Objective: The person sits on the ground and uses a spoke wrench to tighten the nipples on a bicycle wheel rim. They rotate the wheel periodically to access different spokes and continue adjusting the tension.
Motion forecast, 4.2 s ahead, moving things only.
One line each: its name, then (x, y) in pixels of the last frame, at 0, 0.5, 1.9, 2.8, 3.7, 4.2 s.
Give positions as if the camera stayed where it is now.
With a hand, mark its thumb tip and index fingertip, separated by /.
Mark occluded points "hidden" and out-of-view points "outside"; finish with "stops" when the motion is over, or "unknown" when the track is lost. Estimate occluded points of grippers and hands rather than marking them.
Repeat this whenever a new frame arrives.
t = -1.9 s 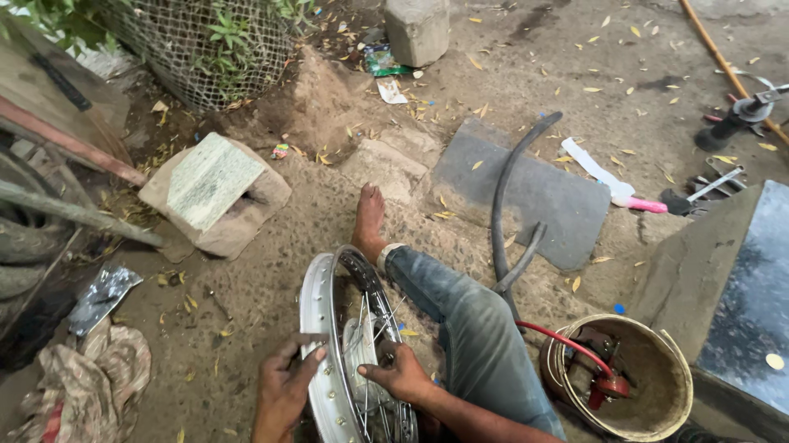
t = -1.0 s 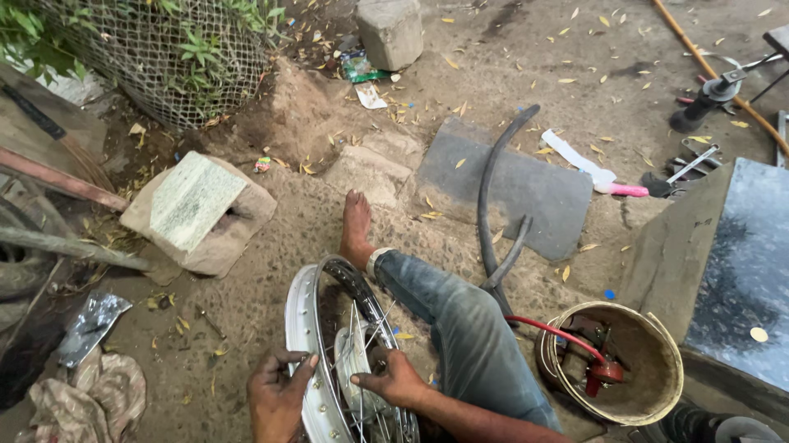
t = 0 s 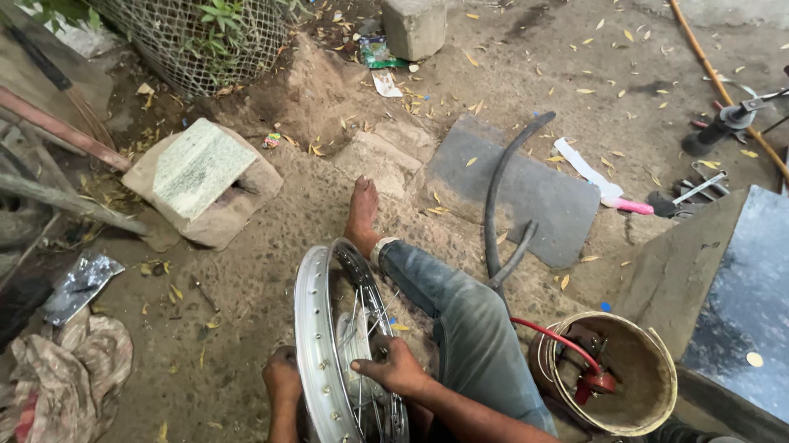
silver spoked wheel with double rim: (350, 345) (353, 346) (354, 347) (349, 358) (342, 353) (337, 355)
left hand: (295, 355)/(296, 349) (300, 353)/(298, 349) (322, 352)/(330, 342) (323, 363)/(330, 345) (322, 338)/(327, 334) (323, 338)/(335, 329)
right hand: (353, 367)/(367, 356) (357, 363)/(369, 353) (358, 353)/(371, 361) (356, 357)/(371, 361) (358, 370)/(367, 373) (355, 372)/(361, 372)

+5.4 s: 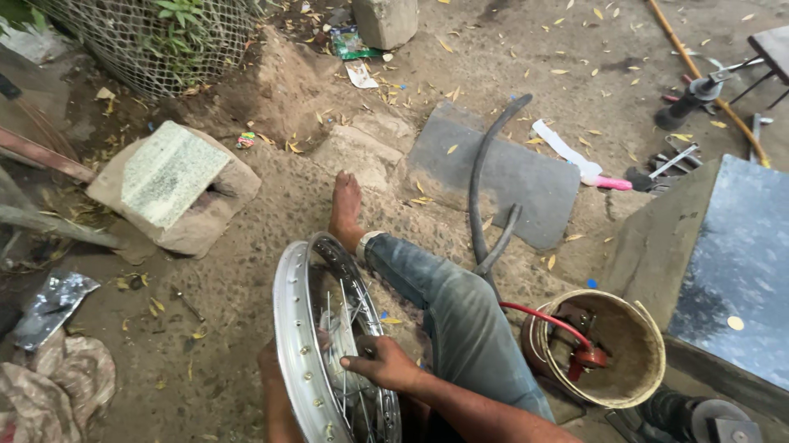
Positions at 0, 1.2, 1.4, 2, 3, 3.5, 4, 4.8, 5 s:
left hand: (304, 336)/(312, 325) (304, 355)/(303, 333) (286, 367)/(281, 341) (303, 370)/(295, 360) (304, 367)/(298, 361) (302, 369)/(296, 358) (302, 368)/(293, 364) (303, 366)/(292, 359) (303, 368)/(296, 357)

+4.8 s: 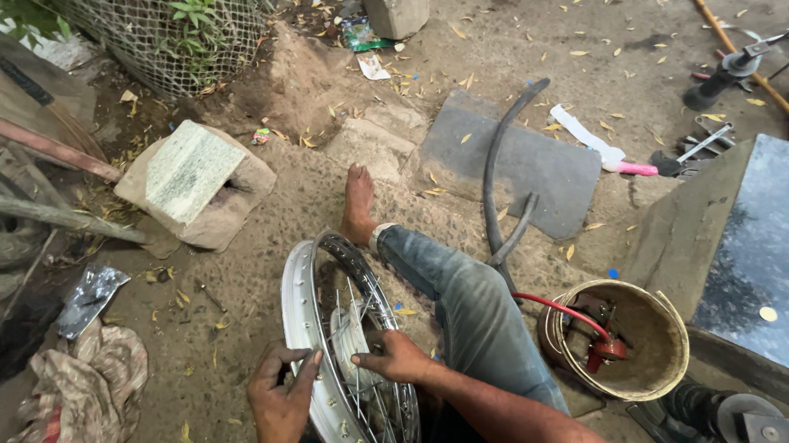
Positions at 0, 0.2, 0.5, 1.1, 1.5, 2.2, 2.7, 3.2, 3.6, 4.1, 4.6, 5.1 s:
left hand: (315, 358)/(303, 352) (314, 360)/(307, 350) (314, 359)/(307, 351) (313, 361)/(305, 346) (291, 357)/(286, 351) (335, 378)/(338, 371) (315, 368)/(319, 361) (301, 386)/(304, 360) (306, 391)/(317, 353) (313, 363)/(316, 347) (329, 349)/(341, 334) (305, 331)/(314, 315)
right hand: (354, 361)/(361, 350) (352, 360)/(358, 349) (353, 361)/(357, 351) (352, 360)/(359, 351) (351, 361)/(355, 353) (354, 362)/(369, 362) (357, 364)/(362, 358) (359, 358)/(374, 358) (354, 351)/(365, 352) (358, 343)/(369, 348) (363, 331)/(374, 342) (363, 336)/(385, 358)

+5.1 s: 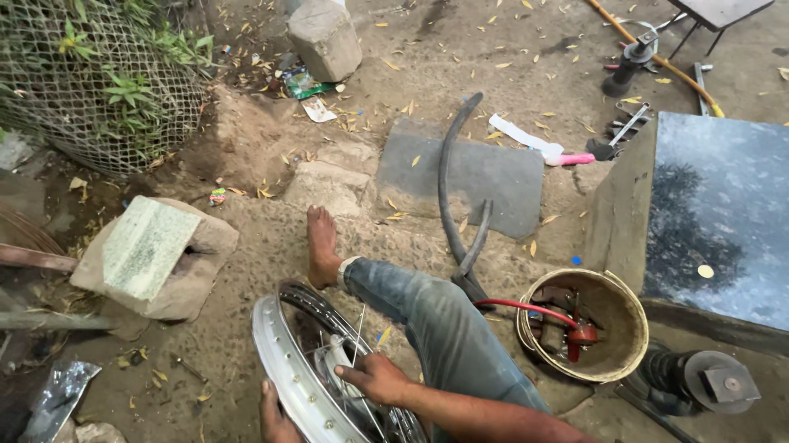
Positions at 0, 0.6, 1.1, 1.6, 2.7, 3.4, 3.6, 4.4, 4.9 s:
silver spoked wheel with double rim: (335, 369) (332, 371) (333, 376) (330, 380) stops
left hand: (278, 377)/(288, 360) (301, 392)/(304, 374) (304, 397)/(304, 379) (304, 390)/(304, 372) (290, 388)/(286, 367) (291, 392)/(292, 364) (294, 385)/(292, 364) (295, 391)/(289, 369) (293, 385)/(288, 363)

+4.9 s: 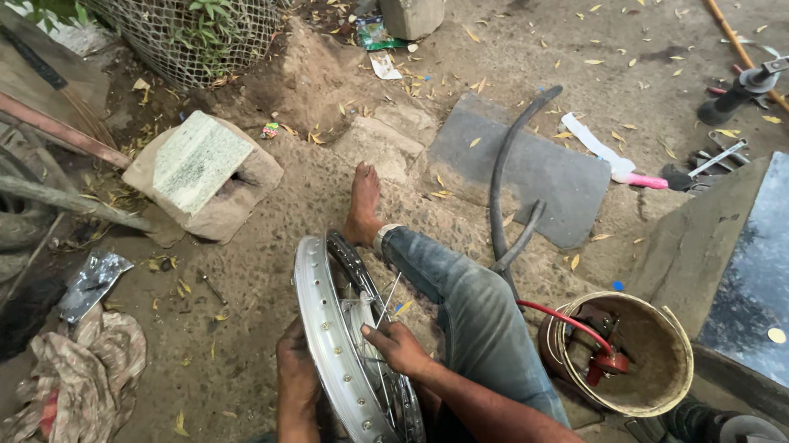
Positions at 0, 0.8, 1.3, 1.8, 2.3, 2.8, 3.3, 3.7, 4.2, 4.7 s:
left hand: (326, 336)/(325, 314) (311, 327)/(304, 311) (329, 325)/(323, 318) (329, 326)/(323, 320) (330, 329)/(321, 317) (329, 327)/(321, 322) (327, 333)/(319, 326) (328, 333)/(322, 320) (327, 335)/(321, 323) (324, 334)/(320, 327)

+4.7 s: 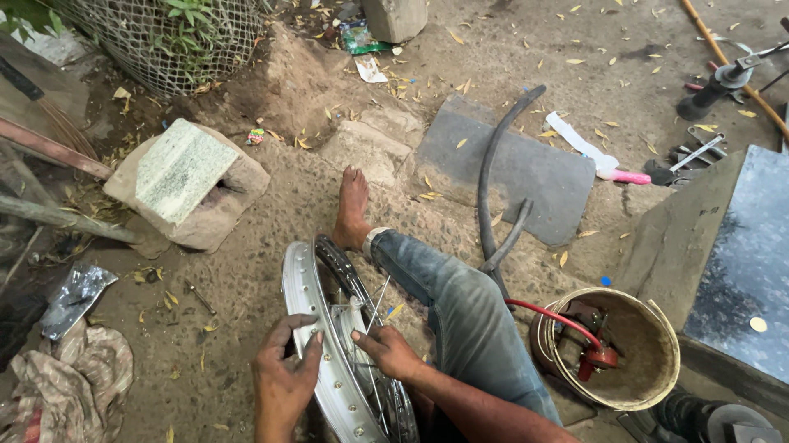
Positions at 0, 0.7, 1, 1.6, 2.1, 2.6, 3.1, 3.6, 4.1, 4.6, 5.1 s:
left hand: (315, 335)/(310, 328) (316, 331)/(310, 326) (316, 331)/(312, 326) (316, 329)/(311, 320) (317, 329)/(311, 323) (313, 331)/(308, 318) (317, 329)/(308, 324) (266, 329)/(262, 324) (334, 358)/(322, 353) (307, 350)/(310, 343) (328, 373)/(335, 350)

